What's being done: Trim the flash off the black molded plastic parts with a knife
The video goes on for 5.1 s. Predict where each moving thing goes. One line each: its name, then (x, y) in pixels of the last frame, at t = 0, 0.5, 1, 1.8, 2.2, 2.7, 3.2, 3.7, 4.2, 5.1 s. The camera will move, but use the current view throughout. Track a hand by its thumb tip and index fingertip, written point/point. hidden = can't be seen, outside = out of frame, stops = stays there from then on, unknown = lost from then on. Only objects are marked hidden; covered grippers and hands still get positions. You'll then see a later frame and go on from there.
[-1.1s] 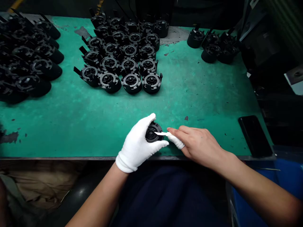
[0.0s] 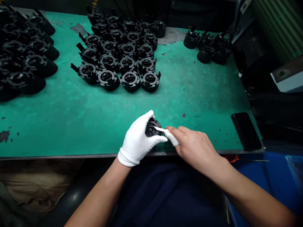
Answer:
trimming knife with thin blade: (165, 131) (172, 126) (169, 126) (161, 132) (160, 131) (161, 131) (162, 132) (162, 134) (164, 130) (163, 130)
left hand: (167, 141)/(152, 112) (157, 149)/(159, 109) (164, 138)/(145, 114) (163, 140)/(147, 112) (162, 139)/(146, 112) (164, 139)/(146, 113) (165, 141)/(146, 113) (165, 142)/(147, 114) (166, 143)/(148, 114) (164, 140)/(144, 114)
right hand: (182, 141)/(168, 128) (183, 134)/(174, 125) (179, 132)/(170, 127) (172, 136)/(162, 131) (172, 134)/(162, 128) (174, 132)/(165, 127) (173, 138)/(167, 137) (173, 142)/(169, 143) (171, 135)/(162, 133) (178, 133)/(165, 124)

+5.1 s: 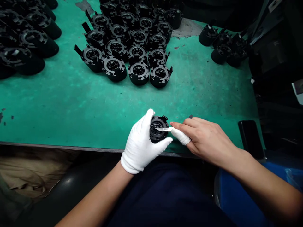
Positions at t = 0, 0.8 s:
right hand: (185, 135)/(172, 124) (185, 129)/(177, 127)

